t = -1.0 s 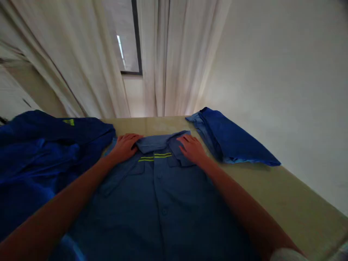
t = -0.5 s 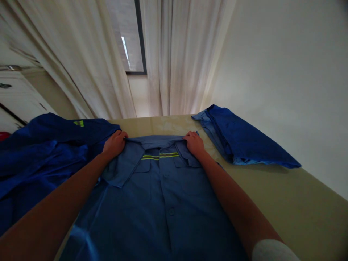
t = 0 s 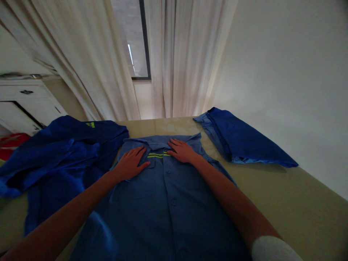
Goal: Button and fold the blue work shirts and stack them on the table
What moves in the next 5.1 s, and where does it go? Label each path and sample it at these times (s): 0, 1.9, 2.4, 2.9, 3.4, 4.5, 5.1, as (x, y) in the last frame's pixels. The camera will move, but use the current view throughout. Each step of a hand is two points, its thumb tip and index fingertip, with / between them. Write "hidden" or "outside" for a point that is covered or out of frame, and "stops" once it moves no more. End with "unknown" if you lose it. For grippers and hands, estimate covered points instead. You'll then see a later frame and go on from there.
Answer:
light blue work shirt: (163, 192) (176, 237) (175, 175) (172, 166) (174, 167) (165, 210) (166, 206)
right hand: (169, 150)/(168, 141) outside (272, 130)/(266, 129) (228, 166)/(231, 160) (230, 172)/(230, 161) (219, 172)/(222, 162) (216, 172)/(214, 165)

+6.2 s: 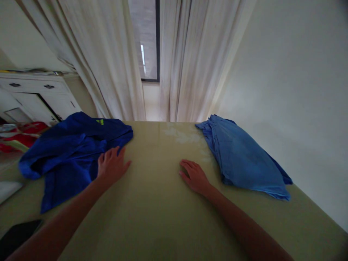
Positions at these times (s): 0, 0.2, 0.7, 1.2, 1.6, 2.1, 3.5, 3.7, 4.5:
dark blue shirt with reflective stripe: (75, 151) (77, 146) (150, 182) (162, 190) (152, 199) hidden hidden (163, 194) (146, 192)
left hand: (130, 160)/(126, 149) (108, 158)/(104, 156) (172, 198)/(177, 183) (125, 159)/(129, 158) (147, 187)/(150, 171) unknown
right hand: (181, 172)/(178, 164) (182, 171)/(180, 164) (196, 158)/(190, 155) (204, 157)/(203, 164) (185, 188)/(174, 169) (185, 206)/(183, 209) unknown

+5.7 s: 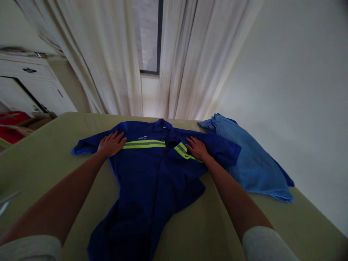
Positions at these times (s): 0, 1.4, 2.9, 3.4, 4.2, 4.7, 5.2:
dark blue shirt with reflective stripe: (152, 174) (153, 170) (150, 185) (149, 201) (152, 217) (155, 200) (152, 199)
left hand: (125, 138)/(122, 133) (138, 146)/(136, 137) unknown
right hand: (186, 145)/(186, 138) (227, 208)/(226, 213) (252, 208)/(243, 203) (253, 245)/(236, 223) (164, 186)/(167, 165) (163, 197)/(161, 180) (197, 174)/(194, 176)

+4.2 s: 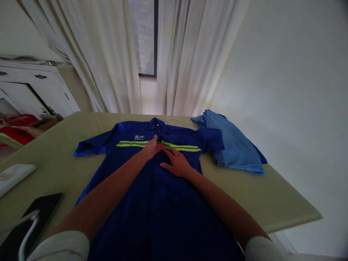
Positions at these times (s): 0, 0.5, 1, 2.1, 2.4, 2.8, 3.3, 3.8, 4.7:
dark blue shirt with reflective stripe: (152, 187) (154, 176) (152, 180) (150, 174) (153, 174) (150, 178) (153, 174) (153, 172) (155, 170)
left hand: (158, 136)/(162, 142) (162, 126)/(162, 127) (158, 133)/(155, 133) unknown
right hand: (162, 164)/(164, 150) (161, 172)/(159, 161) (185, 150)/(184, 153) (225, 238)/(222, 217) (231, 223)/(230, 215) (223, 188)/(221, 186) (205, 133)/(207, 137) (217, 136)/(220, 134) (210, 130)/(211, 126)

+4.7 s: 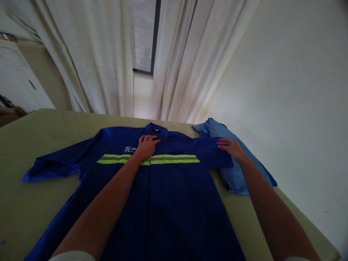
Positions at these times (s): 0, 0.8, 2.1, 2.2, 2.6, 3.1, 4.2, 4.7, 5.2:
dark blue shirt with reflective stripe: (150, 194) (151, 191) (150, 185) (149, 185) (148, 185) (148, 185) (148, 186) (150, 187) (149, 191)
left hand: (154, 145)/(161, 141) (154, 140)/(157, 138) (148, 139)/(150, 135) (148, 139)/(150, 135) (148, 138)/(151, 133) (150, 138)/(150, 136) (100, 135)/(96, 133) (103, 126)/(103, 125) (71, 142)/(66, 143)
right hand: (217, 144)/(219, 139) (164, 132)/(166, 128) (162, 124)/(163, 121) (162, 126)/(163, 123) (164, 121)/(164, 121) (159, 130)/(159, 128) (154, 133)/(153, 133) stops

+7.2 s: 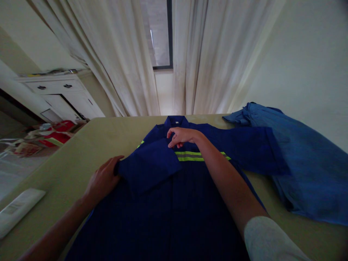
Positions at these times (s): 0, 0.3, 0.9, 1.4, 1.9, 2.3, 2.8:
dark blue shirt with reflective stripe: (173, 192) (171, 191) (172, 191) (172, 201) (173, 204) (171, 208) (174, 204)
left hand: (119, 169)/(123, 157) (117, 171)/(127, 166) (159, 158)/(158, 145) (158, 190)/(161, 168) (145, 191)/(150, 171) (146, 189)/(148, 171) (186, 155)/(182, 152)
right hand: (167, 148)/(167, 139) (159, 142)/(161, 136) (165, 140)/(162, 142) (228, 133)/(237, 125) (261, 152)/(272, 148) (214, 159)/(209, 151) (217, 197)/(209, 172)

